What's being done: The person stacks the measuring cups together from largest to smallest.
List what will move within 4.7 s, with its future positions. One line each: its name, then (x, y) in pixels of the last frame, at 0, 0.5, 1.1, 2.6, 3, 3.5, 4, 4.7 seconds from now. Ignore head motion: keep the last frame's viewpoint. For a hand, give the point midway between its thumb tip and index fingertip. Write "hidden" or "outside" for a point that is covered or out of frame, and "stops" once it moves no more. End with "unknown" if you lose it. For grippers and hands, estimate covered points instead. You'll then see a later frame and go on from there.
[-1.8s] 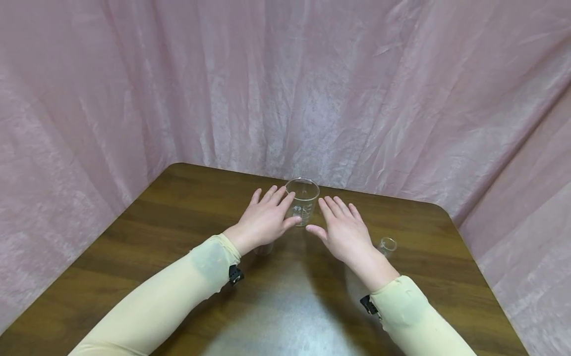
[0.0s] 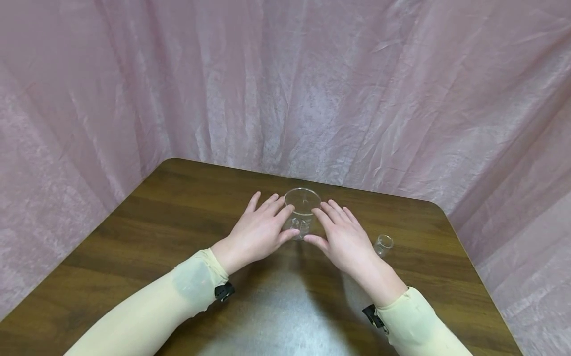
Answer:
large glass beaker: (302, 212) (301, 221) (303, 234) (307, 252) stops
left hand: (293, 219) (292, 228) (291, 241) (294, 251) (298, 247) (292, 239) (276, 232) (263, 228)
right hand: (307, 224) (307, 233) (308, 248) (312, 239) stops

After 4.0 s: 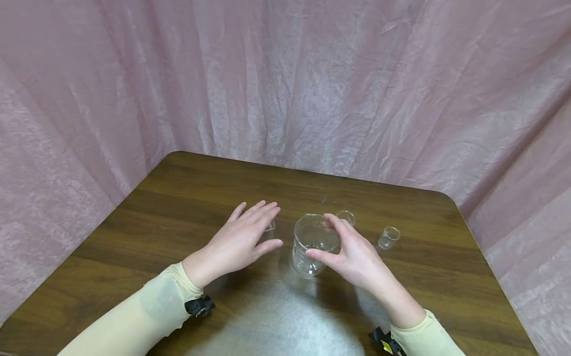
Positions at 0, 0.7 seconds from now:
left hand: (278, 226) (266, 221)

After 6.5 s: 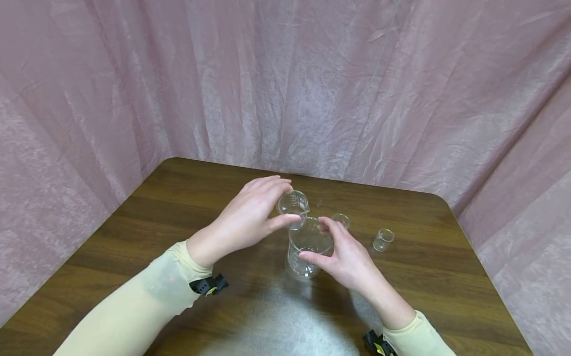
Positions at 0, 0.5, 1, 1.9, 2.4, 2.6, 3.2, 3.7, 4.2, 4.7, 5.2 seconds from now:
medium glass beaker: (294, 210) (301, 214) (304, 222) (306, 231) (306, 234) (305, 235) (306, 236) (307, 238) (306, 242) (305, 245) (304, 249)
left hand: (293, 205) (300, 210) (304, 218) (307, 224) (307, 229) (307, 229) (307, 230) (308, 232) (307, 235) stops

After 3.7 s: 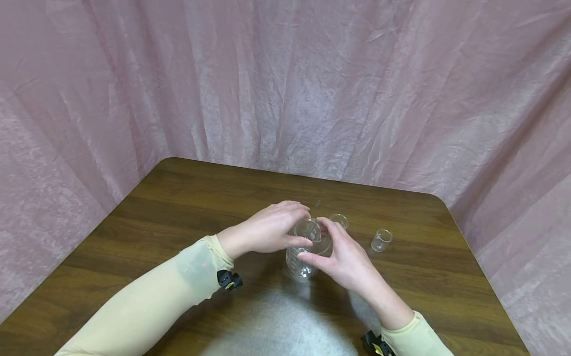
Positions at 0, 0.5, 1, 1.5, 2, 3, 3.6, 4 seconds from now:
medium glass beaker: (305, 238) (304, 243) (303, 246) (303, 249) (302, 253) (300, 256) stops
left hand: (307, 232) (306, 236) (305, 238) (306, 240) (306, 243) stops

